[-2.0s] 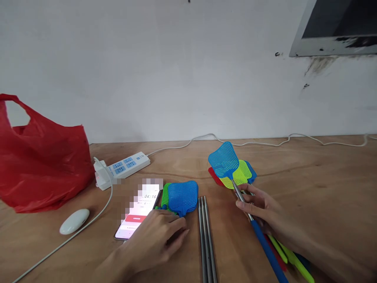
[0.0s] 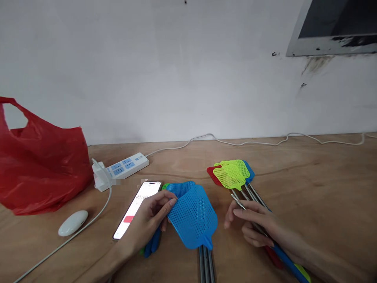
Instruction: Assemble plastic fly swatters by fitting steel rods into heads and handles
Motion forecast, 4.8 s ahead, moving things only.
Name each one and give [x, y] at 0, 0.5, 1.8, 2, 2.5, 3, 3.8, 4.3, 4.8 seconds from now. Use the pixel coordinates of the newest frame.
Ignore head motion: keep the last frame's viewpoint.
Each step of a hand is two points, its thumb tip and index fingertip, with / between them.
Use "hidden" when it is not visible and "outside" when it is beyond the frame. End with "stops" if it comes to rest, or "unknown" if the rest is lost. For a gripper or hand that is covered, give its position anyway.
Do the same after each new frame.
blue swatter head: [193, 215] [199, 208] [179, 197] stops
steel rod: [252, 219] [251, 222] [253, 217] [253, 213] [242, 208] [240, 206] [238, 203] [238, 202] [225, 212]
blue swatter handle: [290, 263] [289, 265] [286, 262] [276, 262] [224, 244] [216, 233] [211, 222] [208, 217] [189, 213]
left hand: [178, 199]/[178, 206] [181, 207]/[184, 198] [170, 198]/[174, 194] [178, 209]/[183, 202] [179, 215]/[186, 205] [179, 214]/[186, 202] [174, 210]/[182, 200] [178, 209]/[181, 201] [185, 217]/[190, 209]
right hand: [230, 212]/[232, 224] [233, 219]/[215, 211] [236, 199]/[230, 217] [238, 191]/[233, 214] [244, 184]/[240, 205] [244, 184]/[238, 203] [244, 185]/[237, 199] [243, 186]/[236, 198] [228, 209]/[222, 210]

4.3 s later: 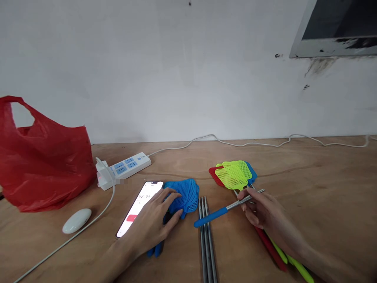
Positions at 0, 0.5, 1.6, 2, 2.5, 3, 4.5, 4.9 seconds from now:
steel rod: [240, 202] [227, 212] [224, 230] [225, 237] [216, 228] [219, 225] [230, 231] [237, 208]
blue swatter handle: [211, 217] [191, 212] [190, 234] [183, 234] [174, 232] [164, 231] hidden [168, 242]
left hand: [180, 209]/[183, 200] [188, 217]/[192, 209] [197, 238]/[192, 243] [195, 241]/[189, 249] [179, 235]/[171, 245] [176, 233]/[169, 240] unknown
right hand: [246, 187]/[238, 199] [230, 209]/[224, 210] [227, 235]/[235, 241] [231, 232]/[244, 247] [250, 226]/[261, 239] unknown

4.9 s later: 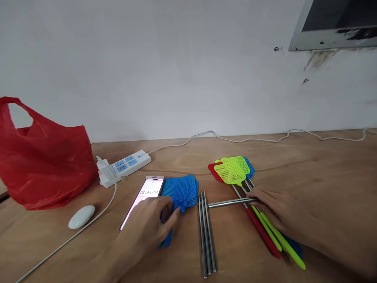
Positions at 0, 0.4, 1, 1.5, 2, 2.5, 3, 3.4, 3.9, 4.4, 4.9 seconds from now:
steel rod: [234, 202] [223, 195] [216, 201] [209, 195] [238, 216] [225, 230] [213, 230] stops
blue swatter handle: [168, 234] [166, 230] hidden hidden hidden hidden hidden [168, 207] stops
left hand: [178, 209]/[167, 223] [173, 202]/[162, 212] [192, 212]/[188, 218] [189, 213]/[182, 223] [192, 219]/[183, 232] [194, 224]/[186, 236] [194, 228]/[189, 236] [193, 228]/[190, 234] outside/[190, 252] outside/[192, 253] outside/[186, 257]
right hand: [254, 202]/[246, 204] [241, 198]/[233, 195] [231, 195]/[226, 193] [231, 179]/[227, 185] [236, 176]/[234, 179] [227, 195]/[220, 195] [222, 224]/[222, 218] [220, 262]/[228, 245] [223, 277]/[228, 249] [229, 235]/[240, 235] [237, 197]/[243, 205]

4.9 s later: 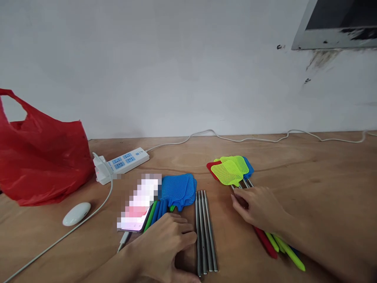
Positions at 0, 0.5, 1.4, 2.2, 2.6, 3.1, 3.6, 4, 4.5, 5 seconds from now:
lime green swatter head: [227, 172] [227, 172] [217, 170] [200, 172] [197, 176] [217, 165] [208, 179] [201, 187] [201, 187] [199, 198]
steel rod: [241, 186] [247, 196] [251, 202] [240, 204] [238, 209] [252, 206] [253, 217] [249, 225] [245, 220] [249, 237]
lime green swatter handle: [272, 241] [268, 235] [296, 242] [275, 237] [274, 240] [288, 247] [294, 251] [289, 257] [288, 269] [292, 265]
left hand: outside/[183, 257] outside/[184, 256] [198, 244]/[184, 242] [194, 229]/[183, 238] [193, 229]/[182, 238] [191, 225]/[181, 235] [180, 200]/[179, 188] [187, 212]/[193, 188] [183, 201]/[190, 184] [188, 207]/[196, 205]
right hand: [235, 197]/[241, 205] [245, 195]/[243, 192] [237, 188]/[238, 187] [228, 189]/[229, 192] [226, 192]/[228, 196] [234, 185]/[233, 194] [230, 197]/[235, 209] [224, 205]/[233, 223] [222, 211]/[232, 229] [220, 213]/[233, 236]

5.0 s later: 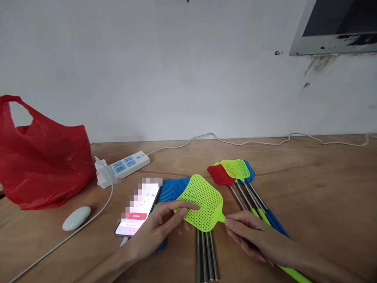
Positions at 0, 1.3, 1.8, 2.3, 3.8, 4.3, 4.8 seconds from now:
lime green swatter head: [200, 203] [197, 211] [202, 222] [201, 218] [178, 190] stops
steel rod: [250, 244] [252, 224] [249, 226] [249, 227] [253, 225] [239, 194] [224, 203]
lime green swatter handle: [296, 274] [287, 266] [287, 268] [286, 270] [287, 267] [209, 215] [189, 212]
left hand: [188, 212]/[197, 210] [184, 205]/[186, 197] [188, 214]/[191, 205] [187, 207]/[188, 201] [177, 201]/[182, 192] [180, 201]/[184, 195] [188, 216]/[191, 209]
right hand: [221, 218]/[234, 242] [228, 206]/[221, 216] [222, 214]/[227, 225] [221, 216]/[225, 228] [231, 198]/[234, 222] [245, 184]/[239, 191] [233, 197]/[224, 198]

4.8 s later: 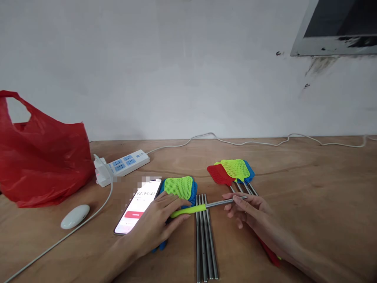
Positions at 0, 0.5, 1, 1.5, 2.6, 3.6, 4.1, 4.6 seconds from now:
steel rod: [224, 202] [226, 206] [226, 203] [233, 208] [239, 209] [236, 213] [236, 214] [237, 221]
lime green swatter handle: [188, 211] [193, 218] [191, 215] [196, 226] [172, 218] [171, 227] [168, 229] [168, 231]
left hand: [188, 215]/[191, 208] [189, 220]/[194, 223] [188, 222]/[191, 219] [192, 222]/[181, 244] [183, 204]/[185, 196] [179, 215]/[182, 195] [179, 212]/[180, 195] [179, 208]/[181, 196]
right hand: [233, 197]/[224, 198] [233, 201]/[227, 202] [231, 200]/[225, 200] [241, 199]/[235, 201] [244, 185]/[243, 198] [240, 186]/[238, 201] [240, 188]/[238, 202] [239, 187]/[238, 205]

